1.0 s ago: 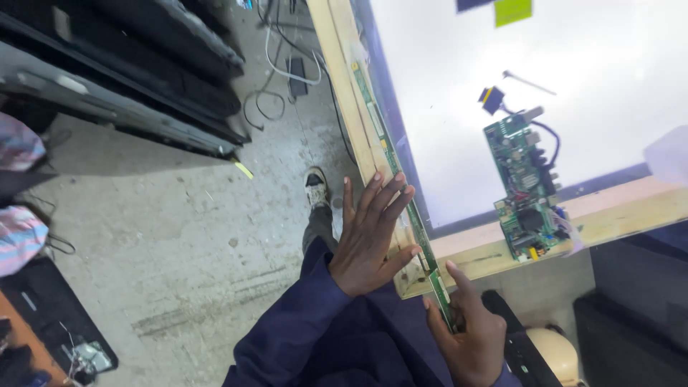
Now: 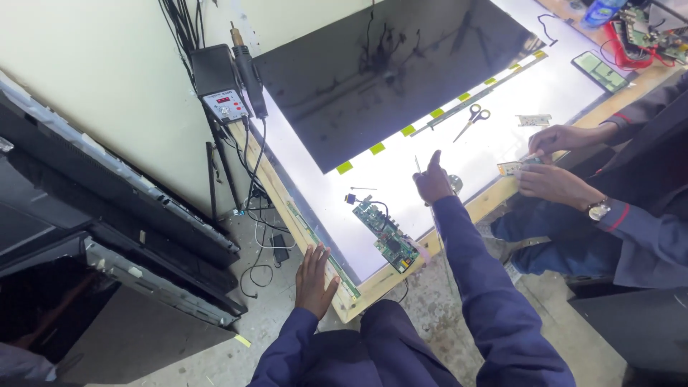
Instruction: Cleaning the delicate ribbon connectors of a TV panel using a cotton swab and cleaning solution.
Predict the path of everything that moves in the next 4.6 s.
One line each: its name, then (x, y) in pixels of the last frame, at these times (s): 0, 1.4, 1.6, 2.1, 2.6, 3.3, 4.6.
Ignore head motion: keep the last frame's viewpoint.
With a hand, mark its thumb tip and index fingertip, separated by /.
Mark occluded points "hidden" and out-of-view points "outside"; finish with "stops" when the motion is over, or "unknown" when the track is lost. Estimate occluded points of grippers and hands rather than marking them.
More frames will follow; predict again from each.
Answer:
long narrow green circuit strip: (340, 273) (355, 273) (358, 279) (362, 283) (347, 217) (328, 213) (318, 214)
left hand: (337, 276)/(328, 249) (383, 277)/(390, 279) (379, 284)/(375, 295) (282, 283)/(289, 291) (301, 332)/(297, 329) (295, 193)/(295, 185) (227, 274)/(231, 272)
right hand: (418, 173)/(441, 149) (370, 317)/(369, 319) (373, 310)/(373, 318) (380, 299)/(365, 291) (353, 241)/(348, 217) (322, 224)/(324, 216) (319, 236)/(318, 224)

